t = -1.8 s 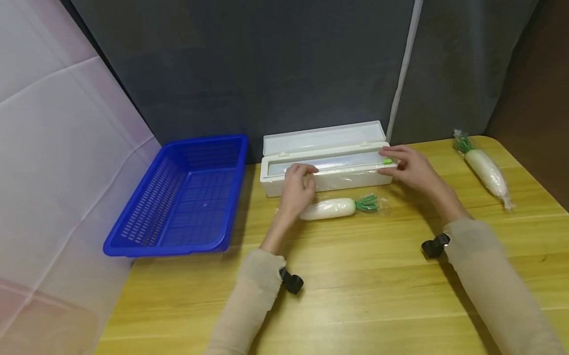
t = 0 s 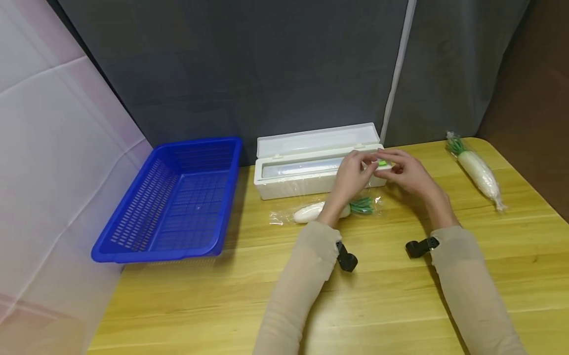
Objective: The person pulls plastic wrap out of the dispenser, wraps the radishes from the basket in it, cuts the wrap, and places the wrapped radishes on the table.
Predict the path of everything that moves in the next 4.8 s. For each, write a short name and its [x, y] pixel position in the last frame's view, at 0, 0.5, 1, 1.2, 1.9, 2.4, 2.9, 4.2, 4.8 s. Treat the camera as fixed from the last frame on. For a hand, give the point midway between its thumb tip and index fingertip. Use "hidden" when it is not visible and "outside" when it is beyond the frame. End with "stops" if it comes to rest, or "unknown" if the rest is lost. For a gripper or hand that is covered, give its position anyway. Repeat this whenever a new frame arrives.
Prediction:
green sliding cutter tab: [382, 163] [381, 164] [379, 164] [379, 164] [376, 164] [368, 165] [362, 166] [336, 169] [328, 170]
left hand: [364, 162] [368, 162] [368, 163] [367, 163] [363, 164] [356, 165] [351, 166] [325, 170] [315, 170]

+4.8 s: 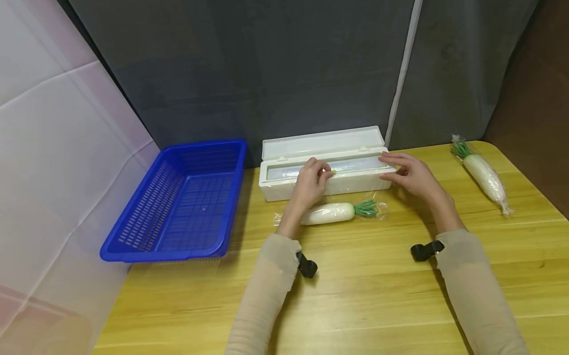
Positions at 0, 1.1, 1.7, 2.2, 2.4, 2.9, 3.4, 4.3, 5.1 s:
green sliding cutter tab: [333, 173] [324, 173] [306, 175] [298, 177] [294, 176] [291, 177] [284, 177] [272, 179] [272, 180]
left hand: [319, 173] [311, 173] [294, 174] [284, 176] [281, 176] [278, 176] [270, 177] [258, 178] [257, 177]

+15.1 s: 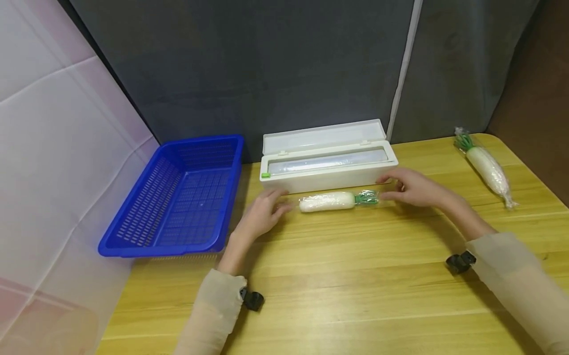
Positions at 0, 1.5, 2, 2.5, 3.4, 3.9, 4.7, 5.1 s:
white radish in plastic wrap: [334, 201] [335, 188] [342, 166] [342, 161] [345, 157] [354, 161] [348, 155] [359, 165]
left hand: [279, 200] [279, 200] [281, 179] [277, 171] [265, 172] [274, 181] [279, 168] [306, 182]
right hand: [365, 191] [361, 183] [374, 150] [383, 147] [400, 139] [404, 145] [399, 136] [404, 131]

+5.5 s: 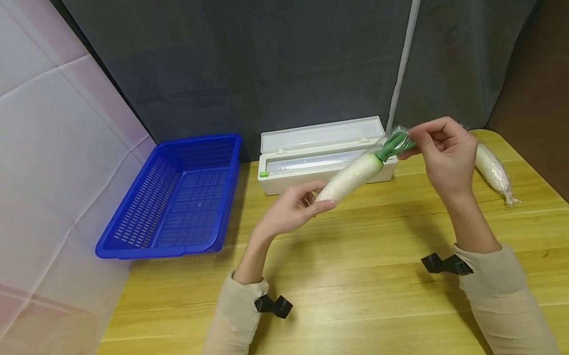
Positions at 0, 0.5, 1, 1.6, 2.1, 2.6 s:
white radish in plastic wrap: [358, 172] [357, 162] [355, 155] [365, 148] [397, 127] hidden
left hand: [322, 197] [325, 192] [329, 186] [327, 182] [317, 180] unknown
right hand: [399, 130] [373, 139] [337, 172] [343, 167] [372, 145] unknown

